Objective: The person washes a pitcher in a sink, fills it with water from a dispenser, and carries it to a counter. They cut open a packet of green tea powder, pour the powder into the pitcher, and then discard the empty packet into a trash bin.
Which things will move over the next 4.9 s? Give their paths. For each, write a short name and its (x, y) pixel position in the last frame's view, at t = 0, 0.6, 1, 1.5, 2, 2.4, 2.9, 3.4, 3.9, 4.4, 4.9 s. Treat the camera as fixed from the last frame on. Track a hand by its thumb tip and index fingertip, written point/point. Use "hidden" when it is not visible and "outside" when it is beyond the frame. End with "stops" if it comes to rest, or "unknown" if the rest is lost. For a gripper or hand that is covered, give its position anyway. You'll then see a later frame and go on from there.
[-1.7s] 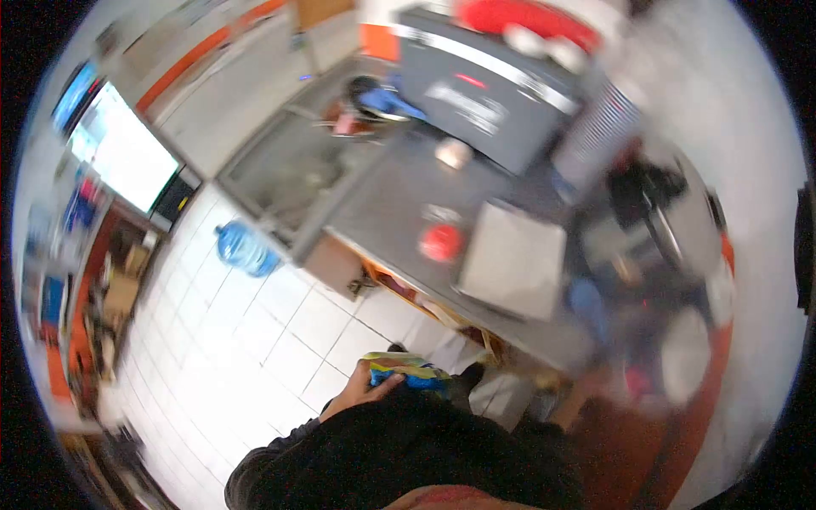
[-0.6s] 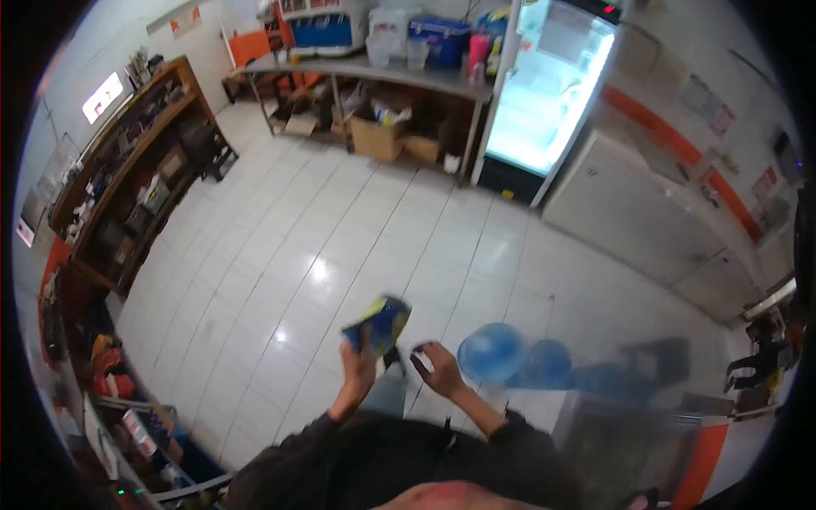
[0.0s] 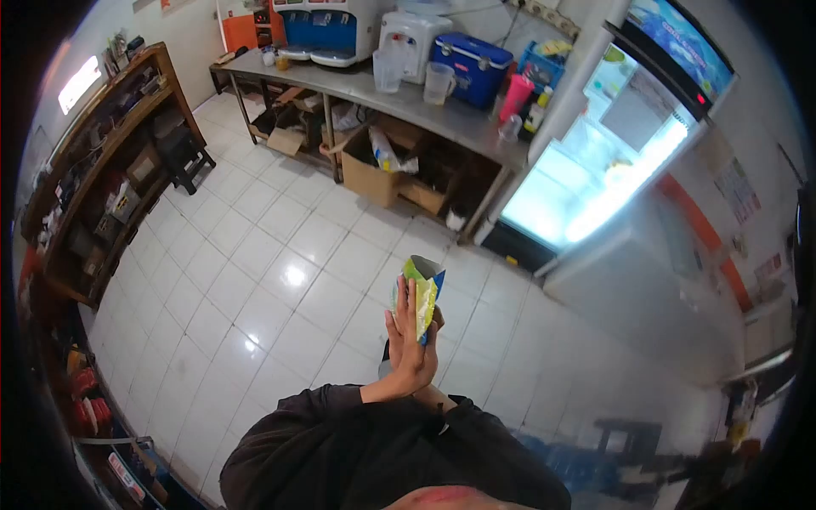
green Nestea tea powder packet: (422, 296) (402, 109) (410, 61) (409, 52) (407, 50) (407, 50) (404, 47) (401, 45) (402, 50) (402, 44) (401, 42)
left hand: (427, 318)/(418, 287) (343, 105)/(342, 102) (389, 68)/(396, 73) (407, 60)/(415, 65) (405, 55)/(413, 62) (405, 59)/(415, 65) (382, 46)/(390, 52) (382, 40)/(387, 43) stops
right hand: (411, 346)/(439, 324) (391, 120)/(407, 113) (409, 64)/(416, 63) (404, 43)/(408, 48) (419, 29)/(414, 41) (402, 46)/(420, 42) (407, 47)/(427, 42) (405, 44)/(421, 38) (411, 50)/(424, 51) (403, 40)/(415, 37) (413, 33)/(418, 34)

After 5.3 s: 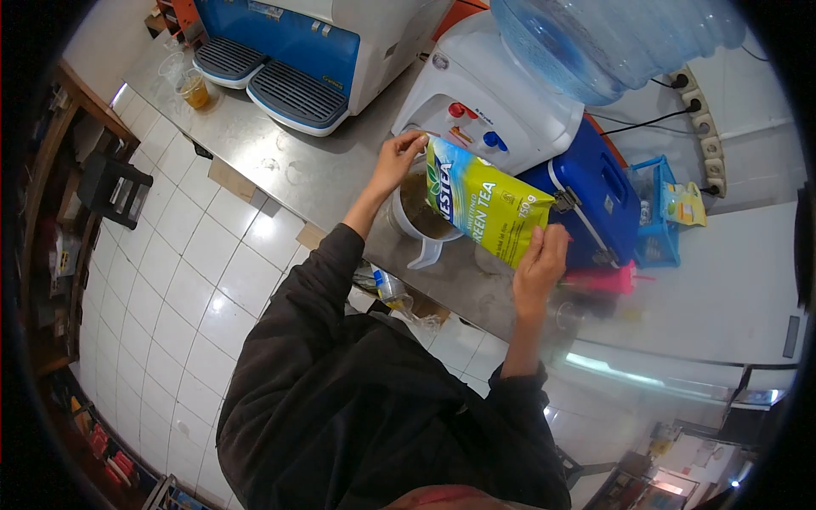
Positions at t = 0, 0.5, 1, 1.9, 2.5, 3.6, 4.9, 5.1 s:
green Nestea tea powder packet: (486, 201) (489, 205) (480, 205) (474, 208) (473, 202) (470, 204) (480, 216) (479, 217)
left hand: (425, 136)/(431, 134) (407, 130)/(418, 124) (332, 172)/(327, 162) (334, 177)/(332, 167) (333, 176)/(331, 168) (329, 180)/(334, 178) (458, 228)/(484, 229) (448, 218)/(484, 221)
right hand: (541, 223)/(541, 235) (532, 232)/(531, 245) (522, 235)/(520, 249) (515, 238)/(512, 255) (515, 234)/(513, 253) (520, 242)/(516, 257) (529, 259)/(520, 269) (529, 260)/(521, 272)

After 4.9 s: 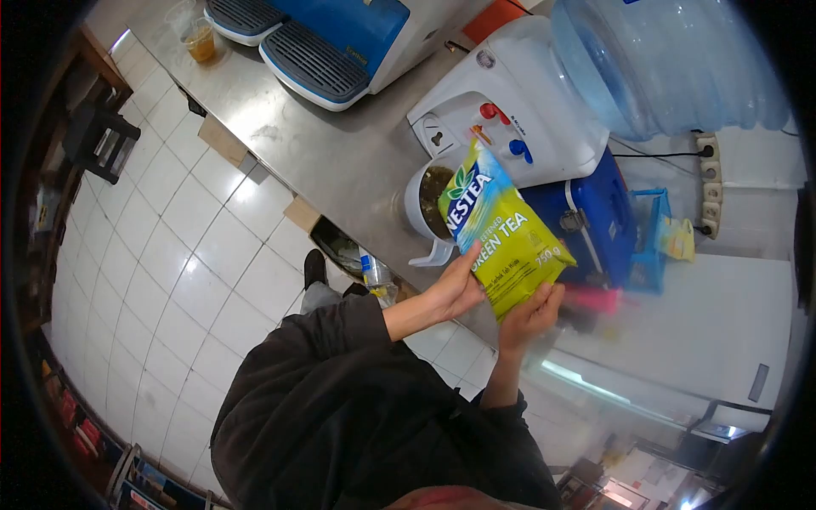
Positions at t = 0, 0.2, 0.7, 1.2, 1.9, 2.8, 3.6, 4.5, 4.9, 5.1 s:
green Nestea tea powder packet: (502, 229) (500, 231) (504, 233) (500, 232) (496, 230) (498, 233) (493, 232) (478, 232) (480, 233) (485, 235)
left hand: (477, 238)/(499, 240) (467, 226)/(501, 233) (474, 217)/(506, 228) (478, 240)/(512, 249) (473, 237)/(502, 243) (449, 243)/(492, 248) (456, 246)/(491, 246) (451, 242)/(487, 246) stops
right hand: (547, 283)/(535, 290) (546, 284)/(534, 292) (547, 289)/(542, 283) (538, 294)/(535, 289) (531, 292)/(530, 291) (523, 291)/(523, 291) (522, 289)/(522, 287) (520, 285)/(517, 284) (519, 302)/(516, 300) (512, 293)/(511, 288)

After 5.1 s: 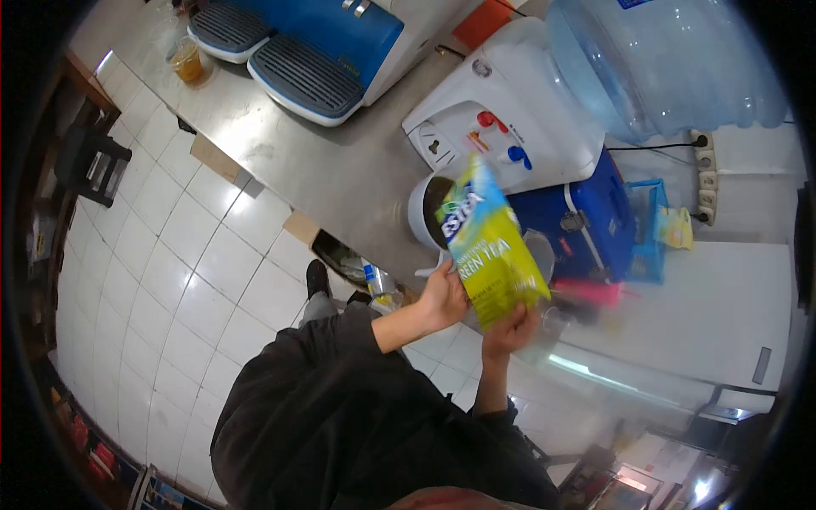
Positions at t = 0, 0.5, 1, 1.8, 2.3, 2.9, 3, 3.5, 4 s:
green Nestea tea powder packet: (491, 245) (519, 240) (508, 240) (489, 241) (576, 288) (588, 447) (581, 458) (569, 480) (577, 468)
left hand: (456, 251)/(493, 259) (453, 259)/(486, 270) (472, 242)/(508, 252) (483, 238)/(494, 238) (565, 312)/(555, 284) (593, 444)/(593, 441) (589, 453)/(588, 449) (583, 463)/(584, 459) (595, 431)/(601, 424)
right hand: (520, 300)/(518, 294) (562, 303)/(557, 302) (544, 283)/(541, 282) (560, 351)/(563, 344) (568, 451)/(568, 450) (577, 457)/(579, 453) (570, 463)/(571, 462) (566, 481)/(565, 483) (573, 473)/(574, 474)

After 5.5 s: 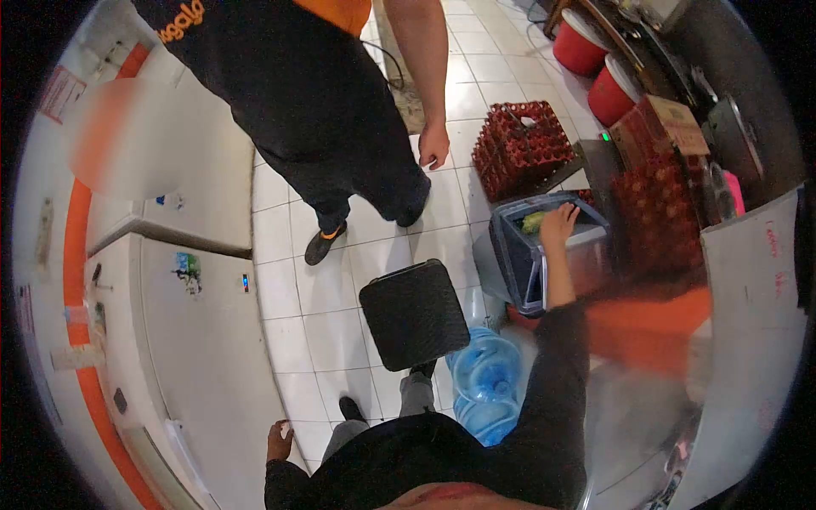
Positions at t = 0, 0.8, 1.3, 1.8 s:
gray trash bin swing lid: (551, 250) (535, 258) stops
left hand: (292, 428)/(286, 418) (179, 443)/(164, 436) (220, 417)/(213, 407) (279, 320)/(282, 308)
right hand: (549, 218)/(556, 208) (178, 408)/(172, 401) (293, 380)/(293, 371) (360, 284)/(355, 276)

